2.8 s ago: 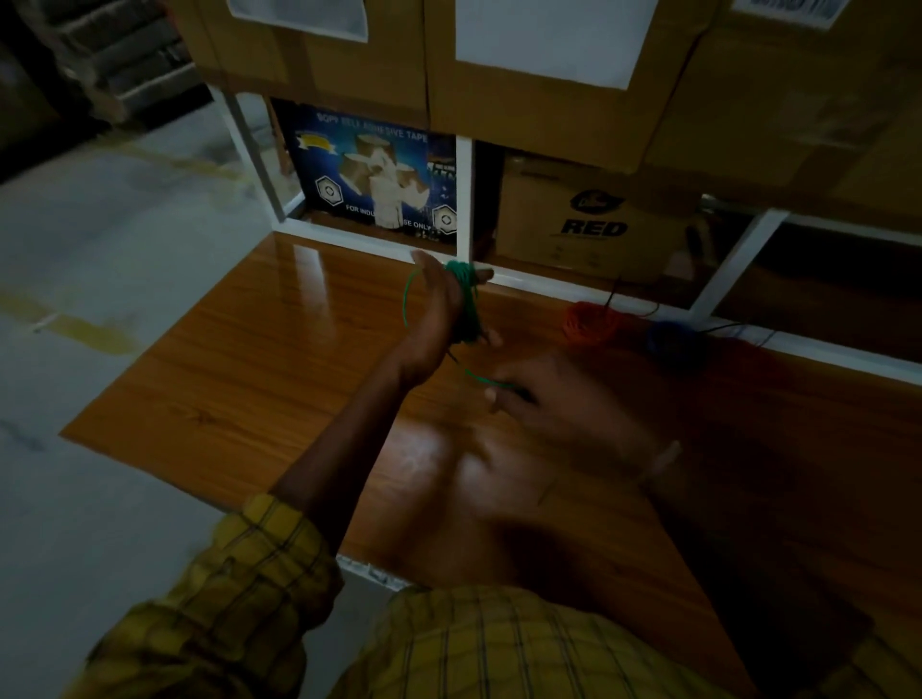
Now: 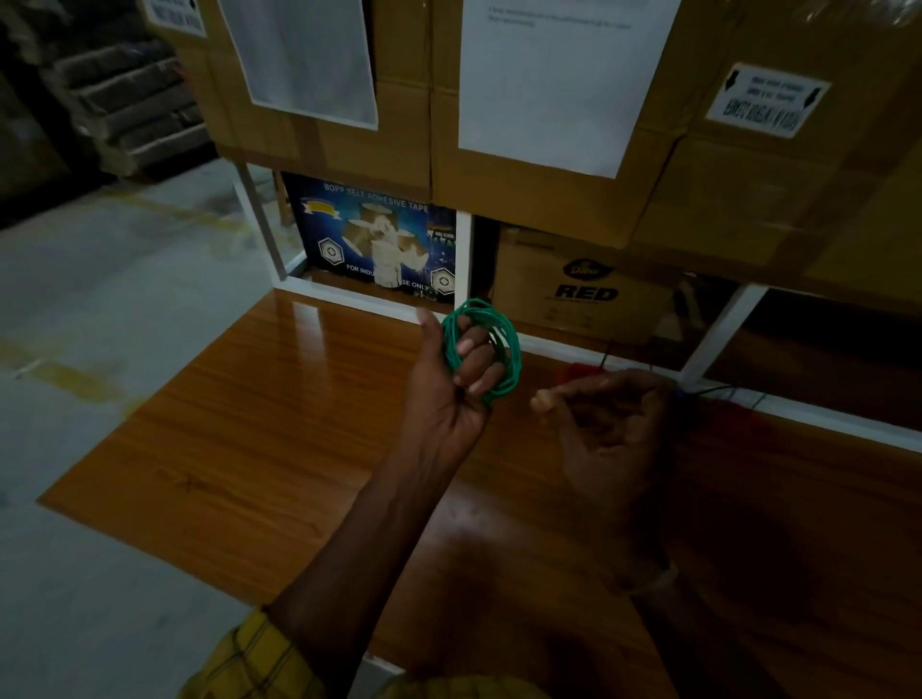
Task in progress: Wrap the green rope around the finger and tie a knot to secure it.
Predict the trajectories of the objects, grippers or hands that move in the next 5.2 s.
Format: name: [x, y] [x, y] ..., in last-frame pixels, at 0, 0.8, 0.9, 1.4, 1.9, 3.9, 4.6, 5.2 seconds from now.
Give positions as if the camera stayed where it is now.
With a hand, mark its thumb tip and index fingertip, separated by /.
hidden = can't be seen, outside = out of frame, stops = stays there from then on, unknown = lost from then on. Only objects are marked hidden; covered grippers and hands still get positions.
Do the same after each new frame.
green rope coil: [483, 347] [542, 414] [553, 416] [590, 419] [605, 461] [612, 469] [561, 458] [552, 447]
black zip tie: hidden hidden hidden hidden hidden [635, 430] [601, 443] [563, 445]
left hand: [423, 309]/[472, 329] [547, 353]/[530, 398] [560, 357]/[543, 400] [578, 351]/[601, 397] [587, 396]/[596, 429] [591, 430]/[590, 449] [541, 416]/[538, 434] [539, 398]/[536, 415]
right hand: [551, 391]/[589, 370] [581, 423]/[588, 379] [592, 425]/[597, 382] [617, 427]/[634, 395] [626, 467]/[635, 427] [647, 437]/[643, 429] [621, 457]/[605, 440] [573, 444]/[574, 436]

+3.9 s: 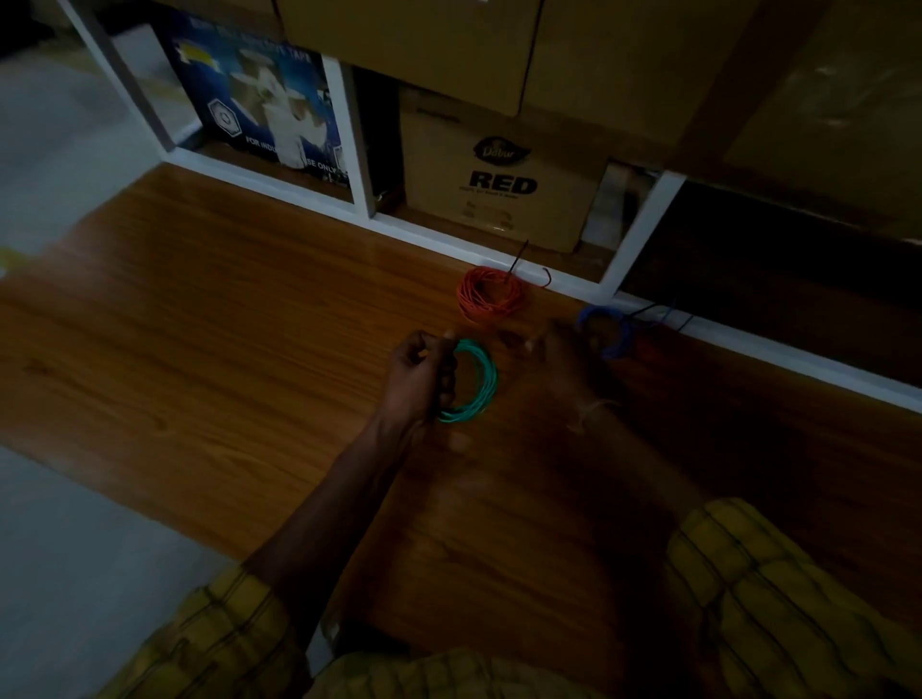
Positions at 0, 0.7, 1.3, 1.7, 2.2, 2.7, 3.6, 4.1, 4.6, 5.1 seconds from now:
green rope coil: [465, 380] [393, 364] [379, 350] [378, 348] [368, 342] [348, 348] [311, 345] [321, 341] [322, 335] [316, 333]
black zip tie: [524, 343] [410, 347] [380, 348] [388, 314] [406, 285] [397, 278] [342, 349] [349, 330] [352, 310] [350, 311]
left hand: [450, 337]/[442, 357] [376, 316]/[366, 335] [368, 293]/[365, 314] [374, 296]/[368, 309] [362, 282]/[364, 296] [336, 280]/[347, 295] [310, 278]/[320, 274] [319, 276]/[328, 283] [325, 281]/[333, 282] [323, 282]/[332, 278]
right hand: [534, 350]/[534, 343] [429, 364]/[416, 344] [393, 348]/[391, 339] [395, 333]/[396, 327] [382, 293]/[376, 280] [377, 286]/[374, 277] [342, 294]/[334, 318] [358, 282]/[341, 306] [362, 281]/[346, 301] [365, 286]/[350, 306]

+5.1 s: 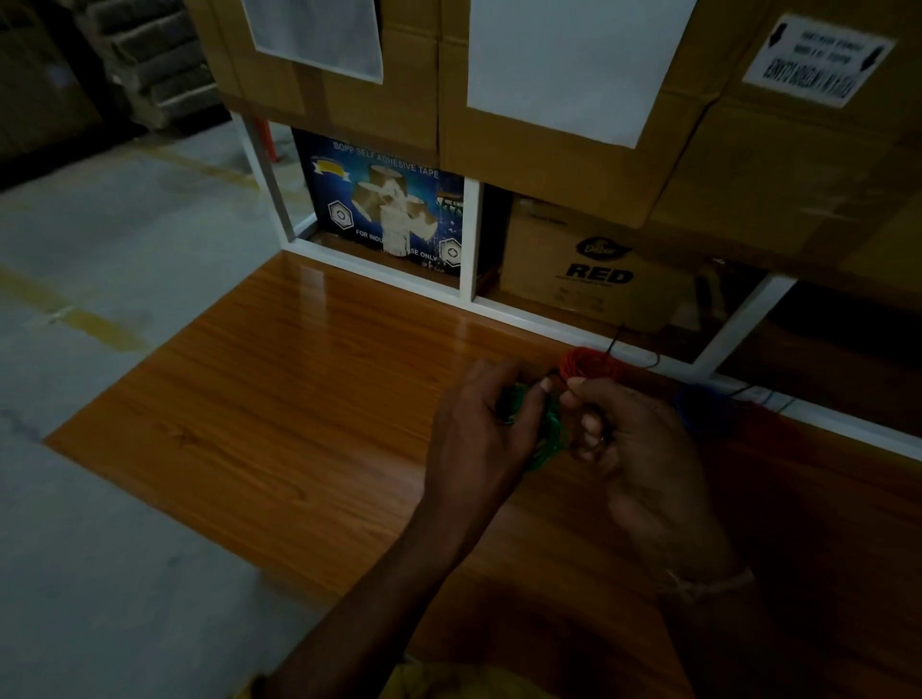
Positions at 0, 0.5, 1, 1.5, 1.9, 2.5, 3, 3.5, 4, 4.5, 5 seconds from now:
green rope coil: [532, 425] [534, 423] [525, 416] [533, 433] [531, 430] [517, 432] [523, 433] [522, 440] [520, 457] [517, 452] [520, 449]
black zip tie: [562, 406] [564, 412] [557, 422] [575, 418] [572, 408] [552, 396] [560, 395] [561, 387] [559, 379] [556, 373] [548, 355]
left hand: [542, 383]/[542, 377] [544, 387]/[546, 377] [534, 384]/[539, 370] [545, 396]/[548, 384] [540, 389]/[540, 386] [533, 379]/[542, 357] [539, 386]/[549, 370] [540, 394]/[548, 389] [524, 395]/[522, 404] [517, 393]/[522, 399] [521, 393]/[521, 412]
right hand: [570, 385]/[563, 403] [572, 382]/[568, 400] [572, 395]/[558, 411] [581, 359]/[579, 357] [563, 351]/[559, 356] [562, 346]/[560, 353] [568, 355]/[562, 362] [579, 339]/[571, 346] [606, 314]/[597, 319] [602, 297]/[595, 304] [597, 313]/[587, 315]

